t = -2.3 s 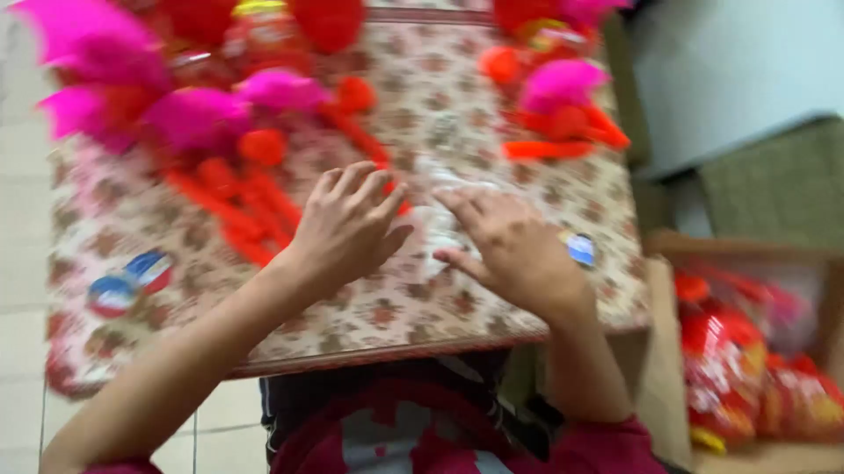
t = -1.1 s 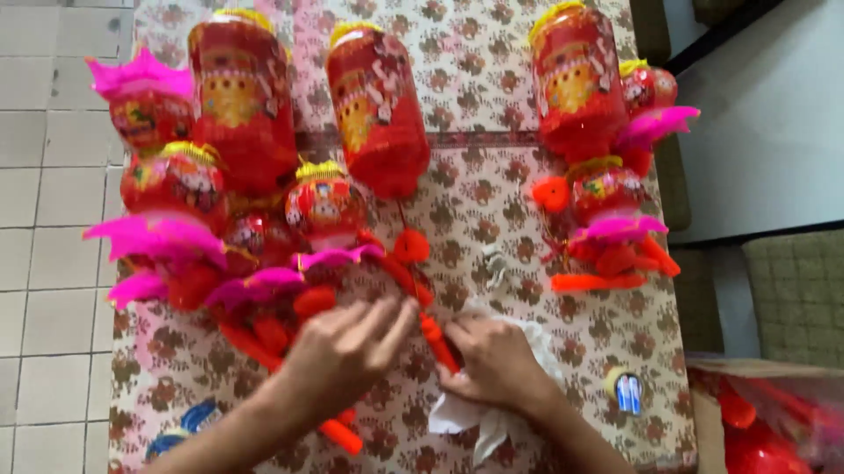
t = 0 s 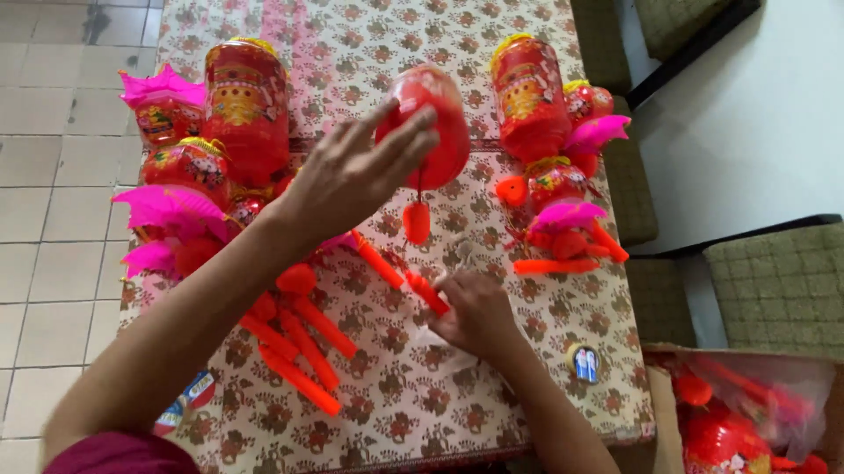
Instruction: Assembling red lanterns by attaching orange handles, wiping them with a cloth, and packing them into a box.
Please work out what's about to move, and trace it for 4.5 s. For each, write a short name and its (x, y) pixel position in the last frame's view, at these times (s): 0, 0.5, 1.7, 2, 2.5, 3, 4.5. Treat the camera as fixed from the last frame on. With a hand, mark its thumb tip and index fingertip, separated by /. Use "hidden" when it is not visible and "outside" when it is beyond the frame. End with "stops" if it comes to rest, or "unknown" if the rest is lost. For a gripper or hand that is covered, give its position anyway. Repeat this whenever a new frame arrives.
large red cylindrical lantern: (425, 126) (447, 216) (531, 232) (483, 240) (478, 241) (475, 264) (470, 274)
orange tube lantern handle: (427, 294) (382, 310) (364, 362) (321, 329) (356, 341) (359, 356) (359, 370)
left hand: (403, 166)/(434, 134) (362, 308)/(335, 239) (370, 347)/(389, 333) (331, 342)/(337, 295) (365, 343)/(365, 329) (379, 365)/(371, 350) (375, 402)/(348, 355)
right hand: (423, 311)/(437, 298) (484, 262)/(481, 232) (605, 312)/(566, 248) (547, 270)/(540, 230) (527, 274)/(558, 246) (489, 287)/(540, 258) (414, 369)/(412, 340)

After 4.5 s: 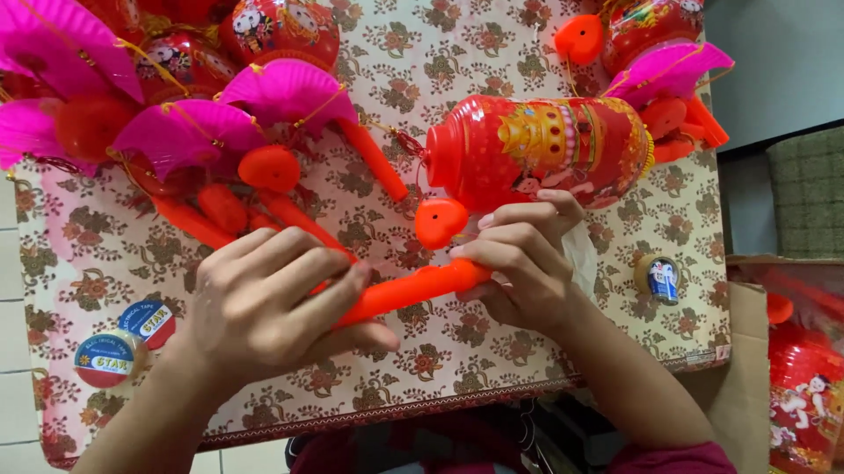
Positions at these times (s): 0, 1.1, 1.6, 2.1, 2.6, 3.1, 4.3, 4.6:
orange tube lantern handle: (382, 296) (385, 272) (376, 268) (377, 275) (370, 289) (392, 296) (461, 363) (468, 356)
blue and white AA battery: (658, 279) (658, 279) (658, 279) (658, 279) (658, 279) (658, 279) (661, 277) (680, 298)
left hand: (412, 344)/(364, 273) (400, 280)/(371, 261) (408, 279)/(379, 254) (398, 293)/(394, 256) (408, 281)/(374, 298) (397, 302)/(387, 318) (482, 382)/(479, 352) (468, 363)/(492, 333)
right hand: (469, 292)/(459, 251) (457, 303)/(463, 251) (446, 293)/(449, 247) (434, 279)/(434, 252) (415, 274)/(413, 272) (424, 280)/(422, 267) (653, 286)/(681, 278) (703, 311)/(720, 307)

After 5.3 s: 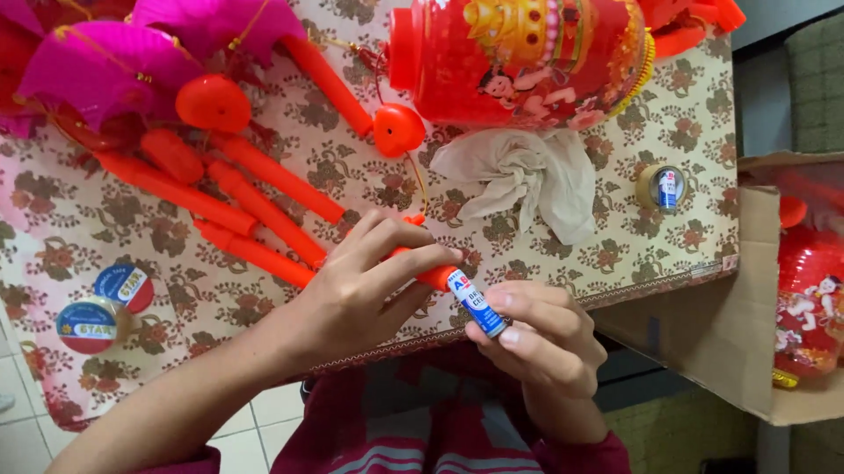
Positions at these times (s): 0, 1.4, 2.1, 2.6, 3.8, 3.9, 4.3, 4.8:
orange tube lantern handle: (415, 266) (441, 287) (426, 270) (339, 221) (335, 212) (338, 212) (338, 209) (336, 204)
blue and white AA battery: (667, 188) (667, 190) (470, 309) (392, 222) (378, 210) (384, 212) hidden hidden
left hand: (441, 275)/(458, 254) (454, 283)/(467, 273) (449, 279)/(463, 254) (377, 228)/(384, 184) (389, 230)/(358, 181) (385, 222)/(370, 173) (374, 215)/(360, 173) (394, 225)/(379, 168)
right hand: (472, 326)/(509, 333) (656, 192)/(690, 187) (467, 334)/(511, 336) (396, 253)/(392, 226) (392, 206)/(399, 184) (388, 200)/(391, 183) (398, 203)/(387, 201) (400, 209)/(398, 182)

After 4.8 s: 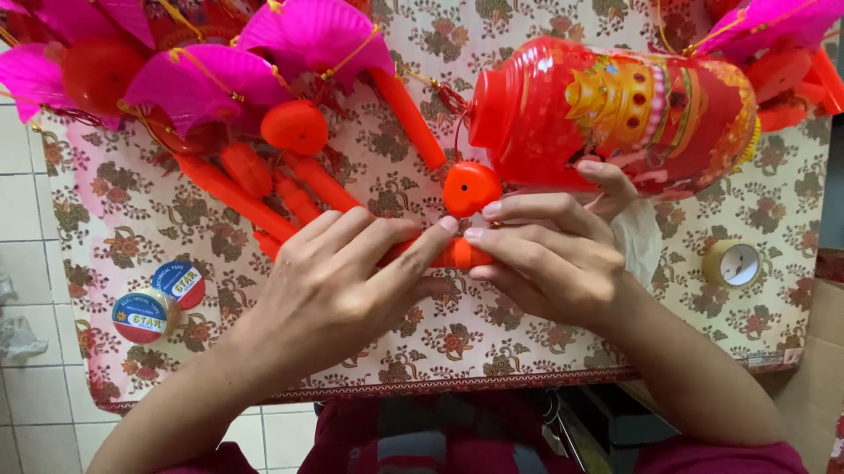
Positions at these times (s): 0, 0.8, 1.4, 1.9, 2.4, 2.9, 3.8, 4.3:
orange tube lantern handle: (402, 252) (408, 261) (421, 256) (424, 248) (428, 245) stops
left hand: (455, 279)/(453, 224) (430, 273)/(428, 229) (439, 275)/(430, 215) (413, 242)/(425, 223) (427, 257)/(419, 221) (421, 245)/(431, 221) (413, 262)/(431, 250) (435, 258)/(422, 221)
right hand: (466, 267)/(468, 238) (493, 274)/(497, 249) (509, 280)/(510, 248) (515, 270)/(519, 236) (511, 277)/(522, 250) (519, 273)/(523, 239) stops

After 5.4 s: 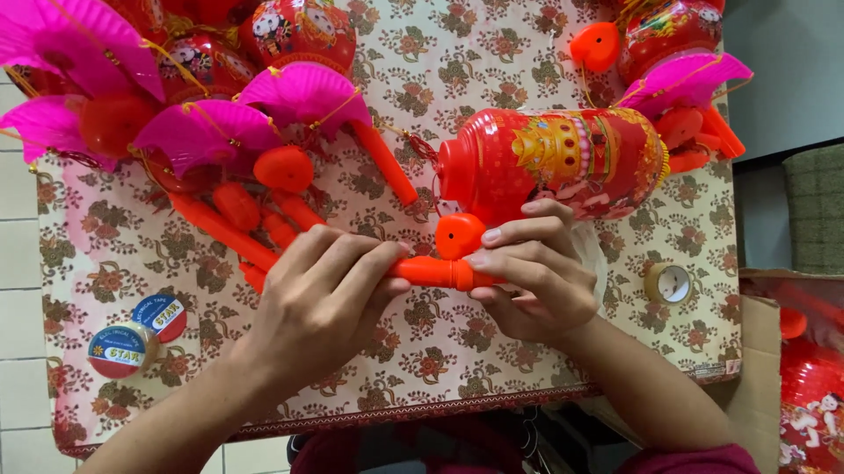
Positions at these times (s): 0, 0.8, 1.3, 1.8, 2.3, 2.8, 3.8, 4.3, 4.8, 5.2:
large red cylindrical lantern: (553, 163) (553, 163) (553, 163) (553, 163) (553, 163) (553, 163) (553, 163) (545, 160) (563, 206) (510, 203)
orange tube lantern handle: (402, 270) (398, 267) (401, 272) (400, 276) (404, 272) (404, 280) (409, 283) (381, 234) (380, 248) (354, 247)
left hand: (413, 281)/(400, 249) (413, 273)/(401, 245) (435, 317)/(401, 208) (411, 274)/(394, 259) (413, 280)/(411, 236) (419, 279)/(393, 269) (431, 293)/(402, 267) (376, 254)/(403, 240) (368, 264)/(411, 224) (334, 261)/(382, 246)
right hand: (474, 294)/(478, 266) (475, 279)/(477, 252) (470, 282)/(475, 258) (465, 297)/(470, 267) (465, 289)/(473, 263) (476, 297)/(474, 266) (470, 307)/(469, 259) (511, 236)/(532, 122) (617, 199)/(633, 108) (590, 213)/(543, 152)

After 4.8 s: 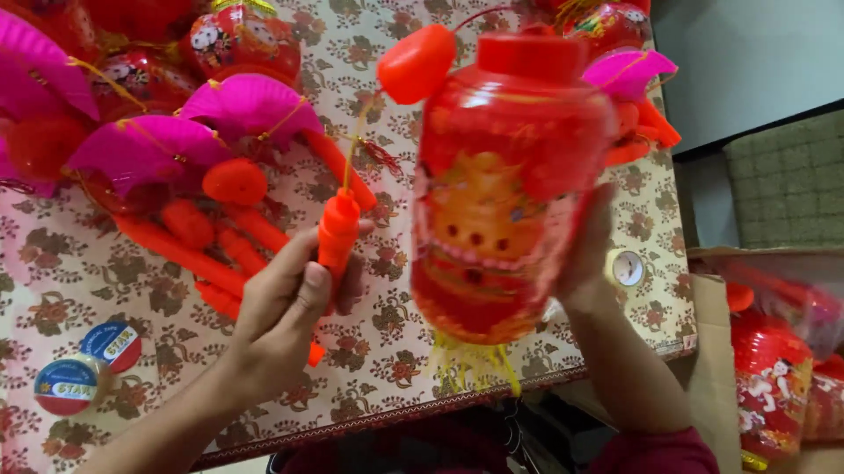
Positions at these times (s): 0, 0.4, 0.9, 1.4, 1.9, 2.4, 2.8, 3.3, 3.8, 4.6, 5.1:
large red cylindrical lantern: (508, 198) (460, 198) (449, 187) (453, 185) (451, 187) (453, 186) (495, 134) (485, 150) (493, 164) stops
orange tube lantern handle: (332, 250) (307, 252) (311, 238) (305, 230) (313, 244) (303, 240) (348, 256) (358, 275) (358, 289) stops
left hand: (319, 267)/(365, 225) (284, 266)/(339, 250) (299, 251)/(349, 204) (299, 250)/(341, 221) (301, 251)/(344, 255) (289, 259)/(343, 249) (356, 267)/(357, 227) (366, 271)/(369, 259) (386, 299)/(374, 278) (386, 293)/(378, 264) (388, 295)/(372, 273)
right hand: (551, 186)/(564, 101) (530, 202)/(488, 148) (507, 188)/(483, 132) (504, 183)/(484, 139) (502, 187)/(483, 136) (503, 185)/(484, 139) (465, 195)/(558, 95) (421, 242)/(455, 149) (392, 276)/(410, 267) (387, 272)/(408, 267) (390, 267)/(401, 264)

